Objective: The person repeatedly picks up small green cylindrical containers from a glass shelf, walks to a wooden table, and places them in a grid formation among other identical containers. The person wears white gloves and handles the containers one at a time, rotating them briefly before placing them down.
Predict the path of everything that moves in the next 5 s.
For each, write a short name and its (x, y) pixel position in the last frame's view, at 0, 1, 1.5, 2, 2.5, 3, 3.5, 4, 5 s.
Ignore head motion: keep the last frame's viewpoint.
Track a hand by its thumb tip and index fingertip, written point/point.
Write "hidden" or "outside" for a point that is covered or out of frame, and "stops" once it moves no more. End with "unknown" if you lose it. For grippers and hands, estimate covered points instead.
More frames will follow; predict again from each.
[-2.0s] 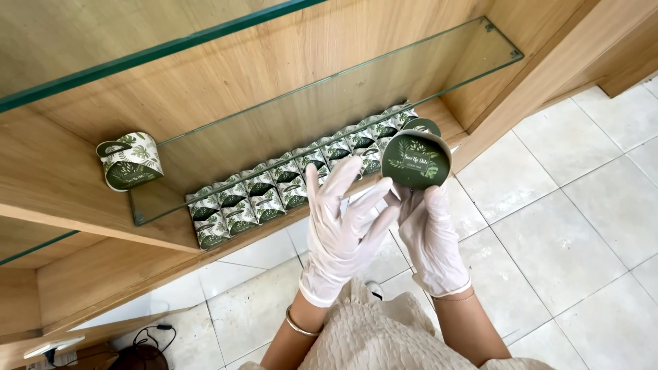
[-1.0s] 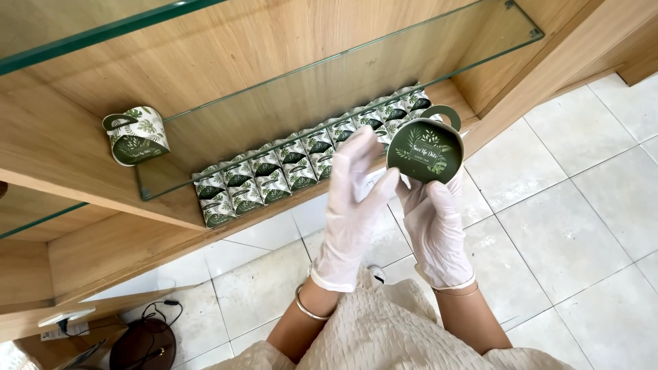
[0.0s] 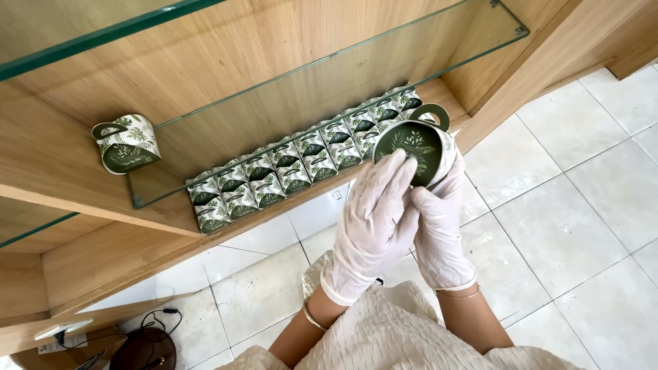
green leaf-patterned gift box: (414, 151) (415, 154) (461, 160) (594, 165) outside outside outside outside outside
left hand: (414, 203)/(410, 162) (396, 163)/(384, 135) (443, 168)/(430, 139) (569, 140)/(590, 140) outside outside outside outside outside
right hand: (414, 188)/(438, 139) (429, 187)/(496, 123) (473, 185)/(513, 131) outside outside outside outside outside outside

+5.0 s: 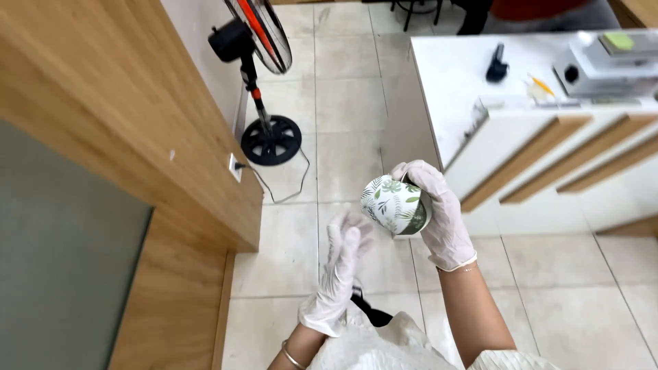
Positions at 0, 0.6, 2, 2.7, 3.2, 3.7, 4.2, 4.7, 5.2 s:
green leaf-patterned gift box: (396, 206) (356, 12) outside outside outside outside outside outside outside
left hand: (352, 230)/(348, 207) (360, 58)/(344, 47) outside outside outside outside outside outside outside
right hand: (415, 172)/(407, 178) (366, 34)/(362, 40) outside outside outside outside outside outside outside

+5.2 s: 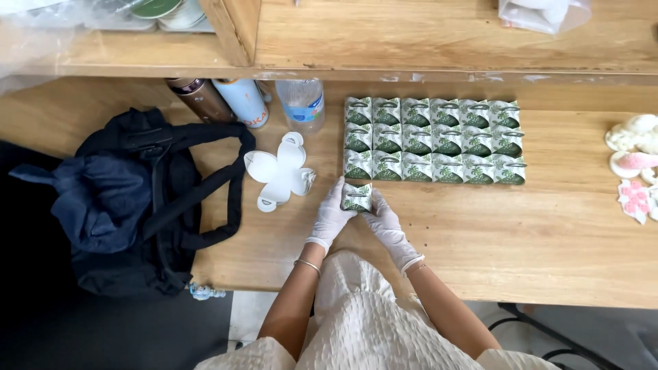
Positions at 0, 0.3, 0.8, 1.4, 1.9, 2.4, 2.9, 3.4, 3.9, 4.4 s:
left hand: (356, 212)/(341, 175) (353, 212)/(341, 177) (350, 215)/(339, 181) (349, 212)/(341, 178) (350, 210)/(340, 179) (355, 249)/(337, 213) (357, 252)/(342, 232) (360, 335)/(337, 327) outside outside
right hand: (377, 192)/(371, 189) (363, 213)/(370, 188) (362, 215)/(370, 190) (369, 215)/(370, 189) (368, 216)/(367, 192) (384, 243)/(388, 224) (386, 232)/(378, 226) (359, 307)/(347, 298) outside outside

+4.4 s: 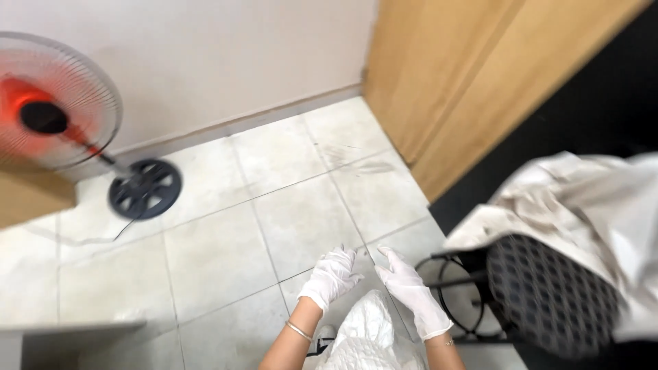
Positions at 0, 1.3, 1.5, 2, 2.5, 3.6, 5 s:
left hand: (360, 278)/(353, 248) (79, 222)/(35, 229) (25, 232)/outside outside outside outside outside
right hand: (379, 269)/(381, 248) (89, 209)/(68, 203) (38, 224)/(9, 220) outside outside outside outside

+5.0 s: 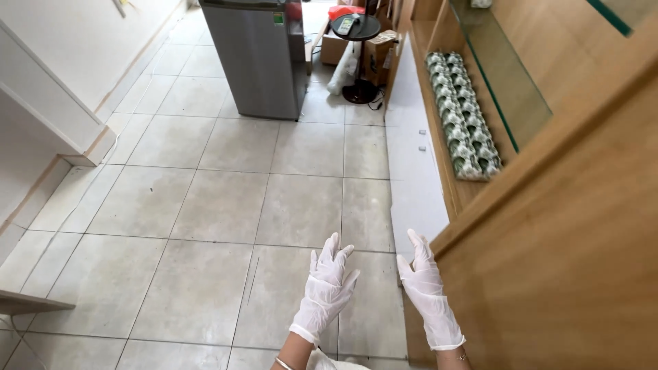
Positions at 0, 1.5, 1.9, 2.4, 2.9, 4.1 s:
green leaf-patterned gift box: hidden outside outside (490, 7) outside (423, 5)
left hand: (354, 273)/(350, 246) (401, 8)/outside outside outside outside (416, 8)/(440, 11)
right hand: (400, 258)/(412, 232) (442, 22)/(460, 11) (464, 3)/outside (475, 15)/(507, 4) outside outside/(423, 10)

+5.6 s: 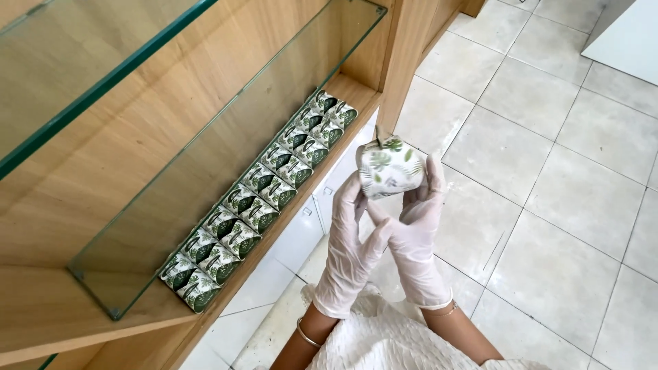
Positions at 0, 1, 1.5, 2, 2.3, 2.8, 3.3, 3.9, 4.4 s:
green leaf-patterned gift box: (390, 169) (403, 195) (422, 193) (410, 196) (412, 196) (411, 199) (424, 189) (406, 189) (447, 170)
left hand: (394, 223)/(358, 170) (392, 210)/(380, 174) (397, 208)/(387, 181) (398, 204)/(378, 168) (403, 206)/(383, 168) (401, 210)/(383, 171) (420, 217)/(391, 173) (394, 204)/(390, 168) (428, 180)/(422, 153)
right hand: (369, 207)/(432, 157) (404, 212)/(427, 171) (426, 202)/(434, 172) (414, 202)/(428, 176) (422, 205)/(435, 176) (421, 204)/(431, 184) (395, 214)/(473, 182) (438, 207)/(434, 197) (453, 194)/(484, 185)

